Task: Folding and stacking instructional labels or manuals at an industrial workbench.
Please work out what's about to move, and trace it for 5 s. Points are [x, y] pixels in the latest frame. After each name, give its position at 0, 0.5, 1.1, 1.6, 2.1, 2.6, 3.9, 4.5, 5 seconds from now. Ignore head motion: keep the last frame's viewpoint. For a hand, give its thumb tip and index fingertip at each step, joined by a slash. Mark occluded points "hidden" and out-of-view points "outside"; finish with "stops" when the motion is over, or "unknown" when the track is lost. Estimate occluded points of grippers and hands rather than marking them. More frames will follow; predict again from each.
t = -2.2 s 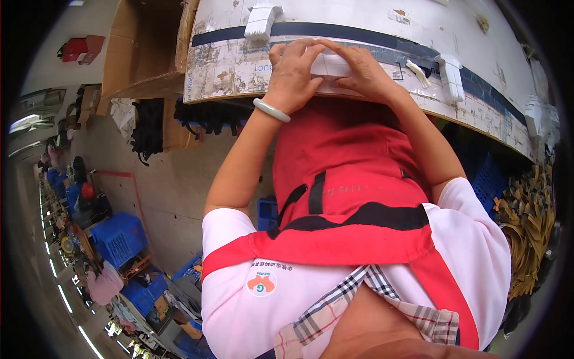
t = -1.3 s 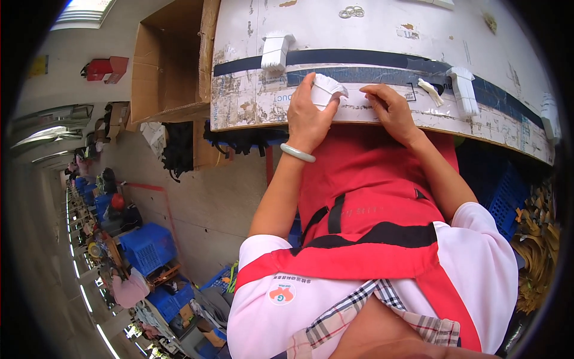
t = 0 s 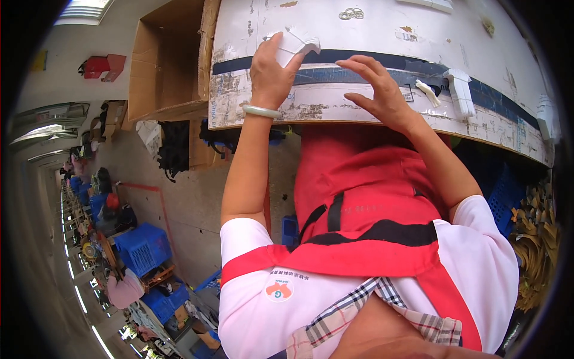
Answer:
banded bundle of folded white labels: [294, 46] [346, 83] [282, 56] [266, 45] stops
stack of long white printed labels: [429, 4] [429, 4] [429, 4] [429, 4] [429, 4] outside [384, 73] [334, 123] [349, 110]
thin rubber band: hidden hidden hidden hidden hidden hidden [373, 80] [335, 124] [344, 103]
left hand: [299, 56]/[278, 38] [323, 111]/[313, 81] [296, 70]/[270, 55] [276, 54]/[243, 45] [285, 103]/[264, 90] [282, 107]/[268, 93] [357, 65]/[375, 71] [272, 89]/[318, 90] [342, 116]/[349, 106]
right hand: [351, 96]/[342, 67] [364, 99]/[342, 66] [353, 87]/[347, 50] [361, 106]/[352, 89] [427, 9]/[424, 5] [426, 10]/[425, 1] [389, 80]/[383, 76] [353, 130]/[350, 119] [367, 112]/[362, 105]

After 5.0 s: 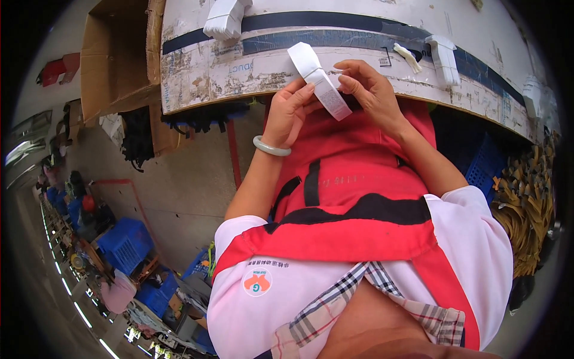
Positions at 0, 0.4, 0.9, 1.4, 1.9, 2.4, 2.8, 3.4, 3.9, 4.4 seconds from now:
stack of long white printed labels: [319, 80] [322, 85] [318, 77] [351, 83] [360, 62] [362, 63] [364, 57] stops
thin rubber band: [313, 72] [315, 78] outside hidden hidden hidden hidden hidden hidden hidden
left hand: [311, 86]/[319, 74] [314, 88]/[323, 79] [319, 81]/[323, 68] [347, 90]/[349, 76] [360, 99]/[364, 100] [339, 90]/[354, 99] [339, 91]/[350, 99] [339, 110]/[341, 109] [340, 114]/[342, 111] [341, 115]/[342, 111]
right hand: [340, 81]/[334, 73] [328, 66]/[331, 63] outside [342, 43]/[338, 19] [348, 19]/outside [377, 121]/[369, 116] [362, 117]/[359, 115] [403, 55]/[406, 48] [414, 52]/[411, 48] [409, 59]/[413, 51]

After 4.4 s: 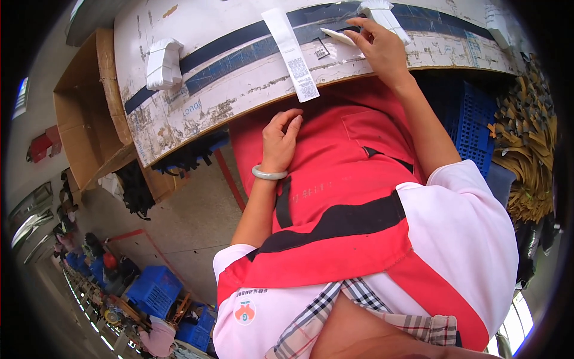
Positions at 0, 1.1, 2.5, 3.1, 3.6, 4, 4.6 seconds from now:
small off-white stick-shaped wad: [339, 37] hidden hidden hidden [325, 52] stops
bunch of folded white labels: hidden [291, 58] [278, 105] [261, 86] [262, 98] [268, 99] [273, 101]
left hand: [299, 118]/[300, 113] [287, 113]/[285, 103] [289, 91]/[302, 93] [276, 76]/[273, 69] [282, 91]/[280, 83] [282, 93]/[285, 90] [282, 86]/[296, 89]
right hand: [348, 36]/[351, 26] [293, 58]/[289, 52] [293, 51]/[288, 43] [295, 64]/[289, 58] [292, 83]/[289, 75] [293, 85]/[293, 82] [295, 50]/[291, 41]

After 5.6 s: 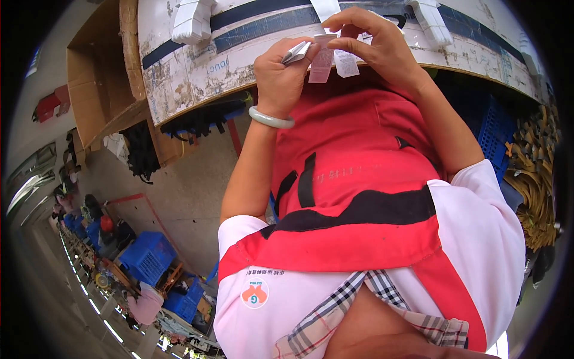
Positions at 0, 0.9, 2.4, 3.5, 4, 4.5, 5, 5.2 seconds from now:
small off-white stick-shaped wad: [391, 29] [391, 29] [391, 29] [391, 29] [391, 29] [391, 29] [384, 19] [380, 16]
bunch of folded white labels: [296, 53] [310, 74] [299, 73] [322, 103] [331, 109] [332, 107] [319, 95] [310, 91]
left hand: [317, 51]/[313, 46] [320, 57]/[334, 62] [311, 53]/[326, 60] [337, 101]/[342, 101] [346, 108]/[348, 119] [344, 107]/[346, 121] [333, 93]/[345, 101] [326, 87]/[339, 93]
right hand: [333, 40]/[330, 32] [333, 37]/[331, 32] [327, 73]/[325, 75] [334, 114]/[320, 86] [342, 108]/[343, 101] [342, 109]/[335, 95] [383, 20]/[383, 12] [379, 18]/[379, 6]

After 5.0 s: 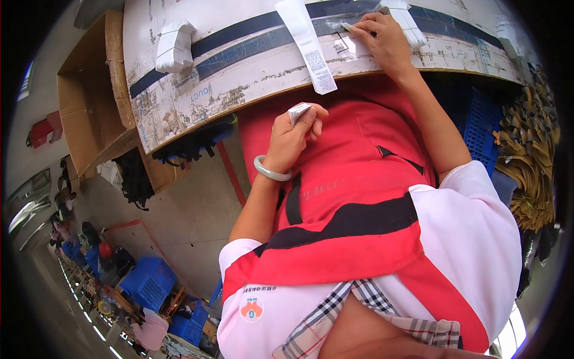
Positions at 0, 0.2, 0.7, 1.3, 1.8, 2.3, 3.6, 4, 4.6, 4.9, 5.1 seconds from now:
bunch of folded white labels: [299, 113] [290, 110] [277, 88] [275, 89] [279, 97] [275, 82] [289, 83] [290, 84] [275, 88] [268, 92] [267, 97]
left hand: [312, 110]/[324, 116] [304, 105]/[318, 109] [296, 78]/[290, 68] [296, 84]/[293, 76] [297, 81]/[310, 91] [293, 77]/[296, 75] [309, 81]/[306, 78] [309, 82]/[307, 79] [297, 82]/[292, 77] [286, 80]/[278, 69] [288, 90]/[286, 82]
right hand: [354, 31]/[354, 22] [350, 29]/[349, 17] [307, 64]/[302, 57] [307, 78]/[306, 74] [307, 93]/[310, 96] [308, 52]/[304, 45] [311, 45]/[310, 38] [321, 43]/[316, 34] [326, 30]/[321, 24] [309, 76]/[299, 66] [306, 82]/[301, 75]

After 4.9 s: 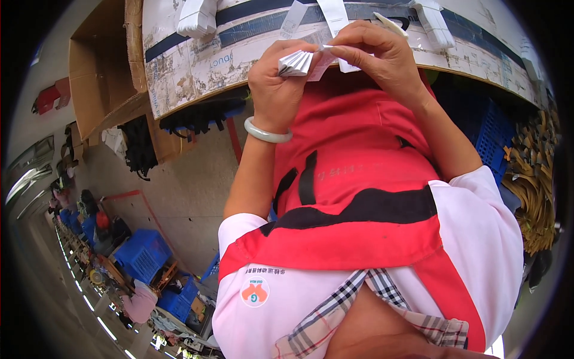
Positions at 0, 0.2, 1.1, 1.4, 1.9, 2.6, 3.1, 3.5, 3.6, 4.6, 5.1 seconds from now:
bunch of folded white labels: [295, 64] [293, 70] [313, 93] [298, 94] [260, 82] [282, 84] [289, 81] [309, 99] [307, 98] [311, 99] [314, 103]
single white printed label: [293, 20] [293, 20] [293, 20] [289, 31] [281, 60] [311, 79] [320, 88] [309, 111] [311, 115] hidden hidden
left hand: [316, 54]/[309, 43] [316, 66]/[314, 57] [307, 67]/[331, 81] [301, 76]/[318, 81] [283, 71]/[274, 60] [305, 79]/[302, 70] [307, 79]/[310, 76] [308, 79]/[331, 87] [316, 85]/[329, 92] [328, 101]/[328, 108] [330, 105]/[335, 109]
right hand: [341, 54]/[331, 43] [335, 60]/[330, 54] [324, 81]/[326, 80] [300, 48]/[303, 41] [290, 66]/[289, 60] [313, 71]/[311, 63] [323, 75]/[326, 75] [318, 83]/[319, 86] [320, 82]/[319, 85] [329, 94]/[326, 88] [330, 103]/[326, 91]

